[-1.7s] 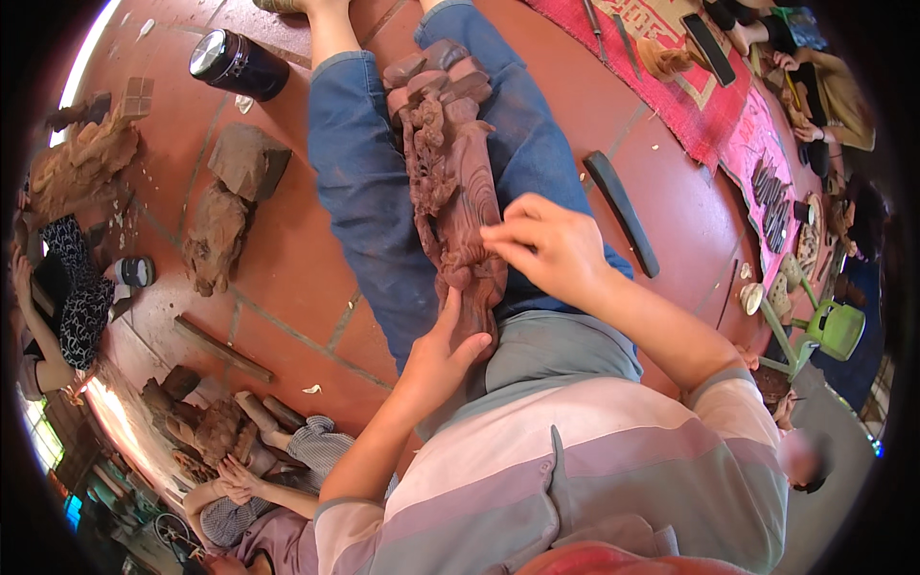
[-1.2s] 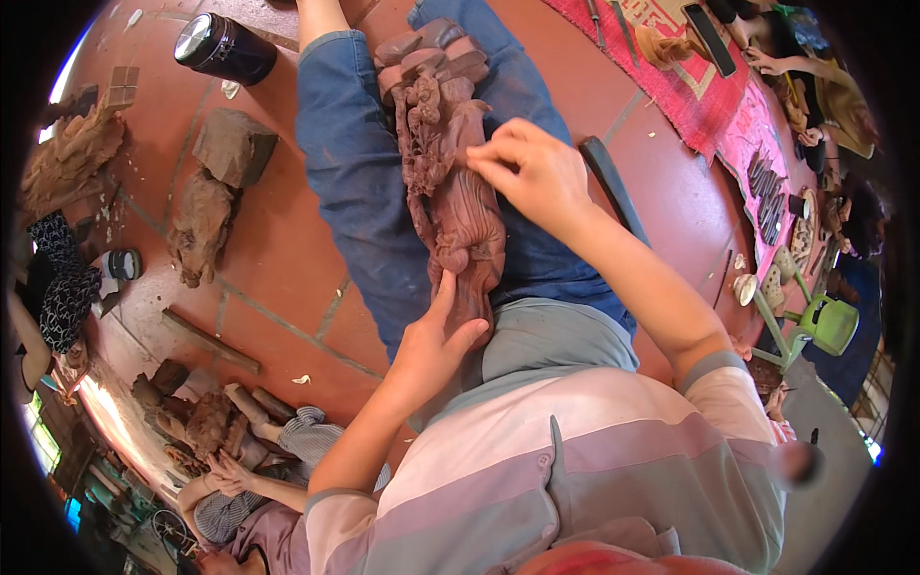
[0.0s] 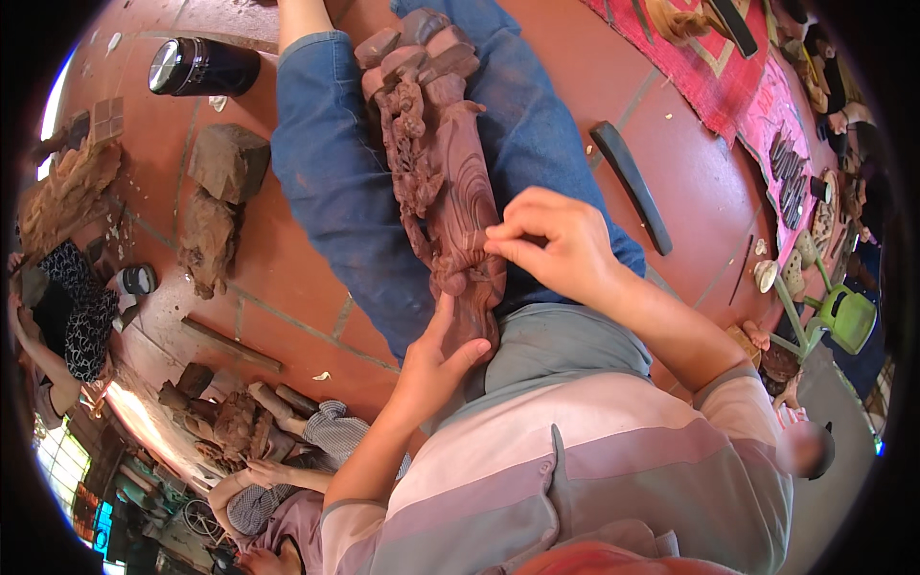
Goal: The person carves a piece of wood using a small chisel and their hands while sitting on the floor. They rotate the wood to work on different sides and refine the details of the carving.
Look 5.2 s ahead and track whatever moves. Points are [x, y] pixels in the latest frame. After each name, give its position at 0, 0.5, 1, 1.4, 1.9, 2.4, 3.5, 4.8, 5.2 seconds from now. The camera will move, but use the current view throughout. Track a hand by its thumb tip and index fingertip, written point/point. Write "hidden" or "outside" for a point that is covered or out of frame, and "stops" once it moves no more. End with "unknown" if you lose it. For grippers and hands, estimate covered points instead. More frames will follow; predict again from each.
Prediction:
reddish-brown carved wooden statue: [443, 180] [443, 176] [441, 174] [441, 176] [442, 175] [442, 172] [437, 160] [438, 160] [443, 166]
small folded piece of sandpaper: [476, 239] [458, 150] [472, 221] [476, 239] [458, 180] [458, 212] [467, 225] [448, 214] [455, 203]
left hand: [484, 343]/[444, 290] [484, 341]/[444, 284] [479, 338]/[442, 284] [480, 341]/[442, 285] [485, 343]/[447, 286] [487, 340]/[446, 285] [461, 321]/[427, 266] [471, 323]/[435, 263] [483, 325]/[445, 270]
right hand: [491, 239]/[505, 233] [475, 153]/[492, 151] [489, 224]/[500, 218] [490, 238]/[509, 233] [474, 180]/[492, 178] [476, 214]/[493, 213] [475, 243]/[484, 236] [463, 229]/[469, 222] [481, 216]/[475, 197]

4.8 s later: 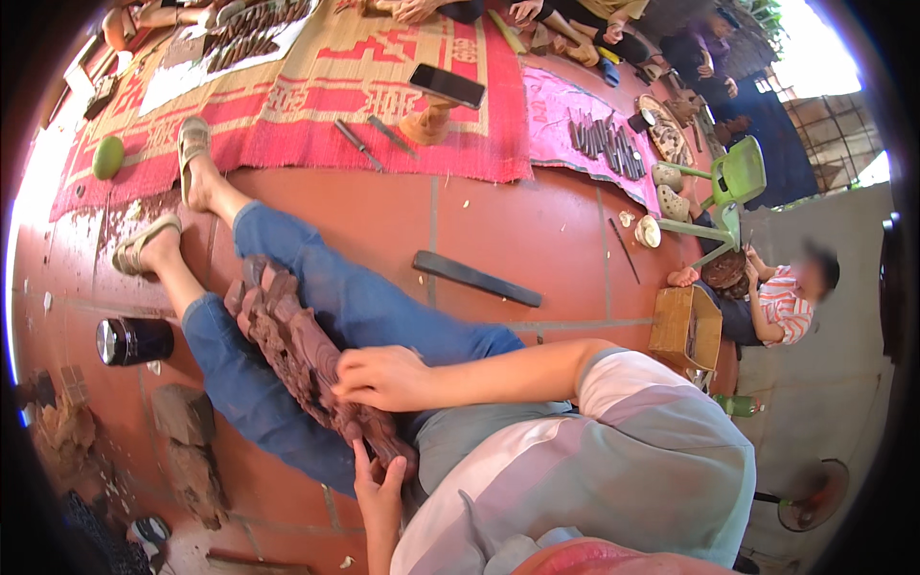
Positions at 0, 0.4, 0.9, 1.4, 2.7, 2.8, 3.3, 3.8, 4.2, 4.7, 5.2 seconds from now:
small folded piece of sandpaper: [331, 394] [333, 384] [329, 399] [365, 407] [319, 395] [329, 402] [370, 411] [360, 407] [363, 410] [345, 410] [307, 406]
right hand: [345, 398]/[348, 392] [355, 383]/[342, 374] [348, 393]/[343, 389] [380, 401]/[371, 396] [346, 390]/[340, 383] [355, 396]/[349, 391] [384, 404]/[380, 400] [370, 402]/[366, 395] [373, 407]/[369, 401] [364, 406]/[359, 400] [340, 406]/[332, 402]

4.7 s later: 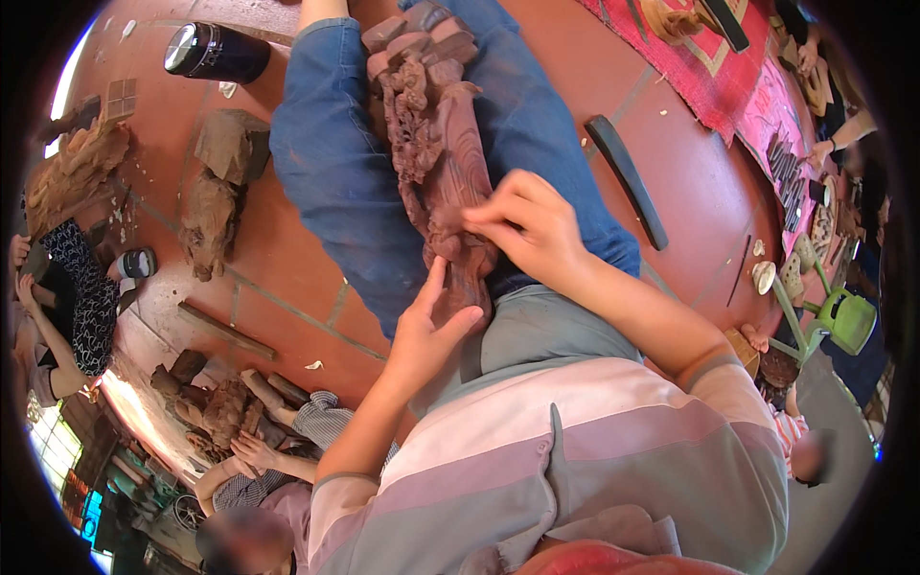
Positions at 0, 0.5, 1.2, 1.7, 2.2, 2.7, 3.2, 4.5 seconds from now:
small folded piece of sandpaper: [448, 217] [406, 188] [456, 217] [416, 176] [454, 210] [462, 208] [423, 182] [451, 204]
right hand: [474, 225]/[474, 215] [445, 209]/[441, 199] [479, 225]/[481, 216] [453, 190]/[455, 180] [470, 212]/[471, 203] [481, 213]/[482, 207] [457, 201]/[457, 190] [470, 205]/[472, 198]

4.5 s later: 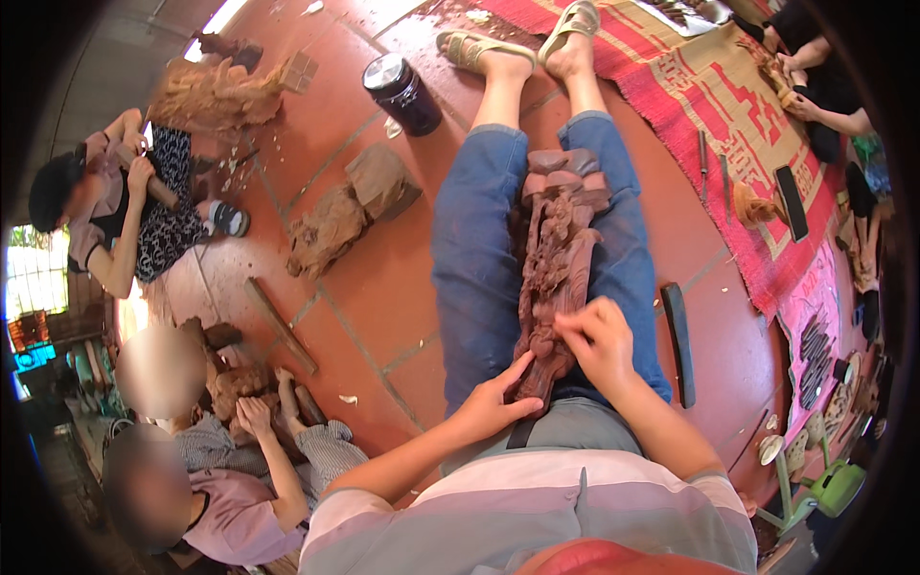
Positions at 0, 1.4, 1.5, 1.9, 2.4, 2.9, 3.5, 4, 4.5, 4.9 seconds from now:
small folded piece of sandpaper: [548, 319] [531, 303] [522, 296] [530, 295] [549, 323] [556, 343] [517, 306] [531, 301] [557, 313] [564, 274]
right hand: [561, 325]/[566, 320] [549, 323]/[553, 316] [540, 315]/[543, 307] [544, 317]/[548, 312] [561, 338]/[563, 329] [565, 355]/[567, 345] [545, 339]/[542, 326] [555, 327]/[553, 316] [577, 329]/[579, 318] [580, 299]/[579, 289]

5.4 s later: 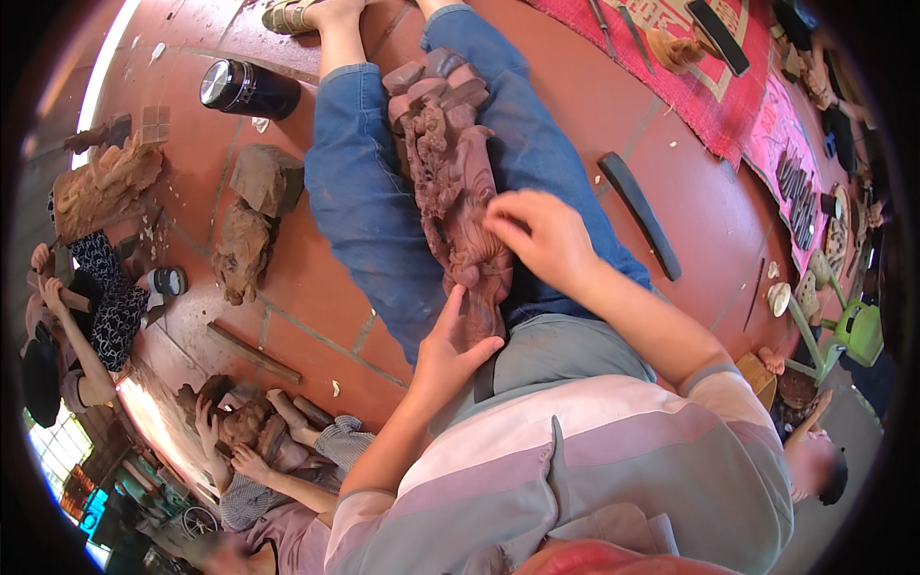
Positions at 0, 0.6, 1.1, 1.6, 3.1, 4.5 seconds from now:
small folded piece of sandpaper: [476, 216] [467, 190] [473, 214] [464, 163] [493, 210] [476, 194]
left hand: [497, 342]/[457, 285] [499, 345]/[457, 291] [501, 343]/[446, 281] [501, 337]/[439, 274] [522, 292]/[446, 240] [513, 301]/[455, 239]
right hand: [493, 217]/[493, 209] [490, 209]/[492, 203] [492, 215]/[493, 210] [482, 179]/[484, 176] [507, 216]/[509, 208] [495, 199]/[507, 198]

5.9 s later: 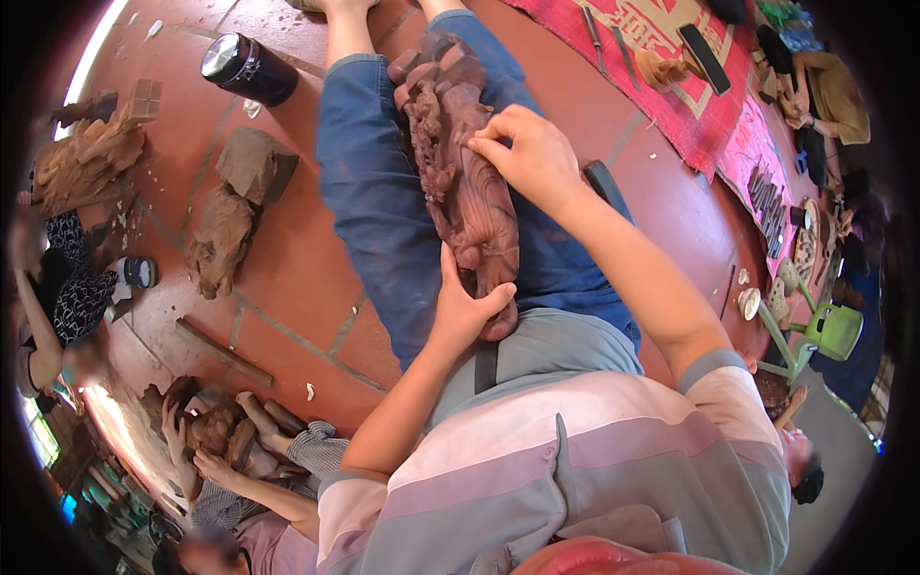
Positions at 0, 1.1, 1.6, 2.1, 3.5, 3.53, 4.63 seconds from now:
reddish-brown carved wooden statue: [460, 172] [464, 175] [461, 176] [450, 182] [440, 179] [440, 178] [441, 190]
small folded piece of sandpaper: [463, 141] [470, 135] [470, 174] [466, 217] [441, 139] [446, 156] [403, 158]
left hand: [512, 288]/[449, 233] [511, 289]/[447, 235] [506, 291]/[444, 236] [490, 301]/[450, 246] [474, 294]/[461, 260] [473, 291]/[462, 259] [494, 295]/[471, 262]
right hand: [481, 155]/[495, 158] [486, 147]/[502, 152] [487, 171]/[500, 174] [479, 206]/[490, 205] [459, 157]/[460, 149] [467, 169]/[467, 161] [440, 164]/[437, 155]

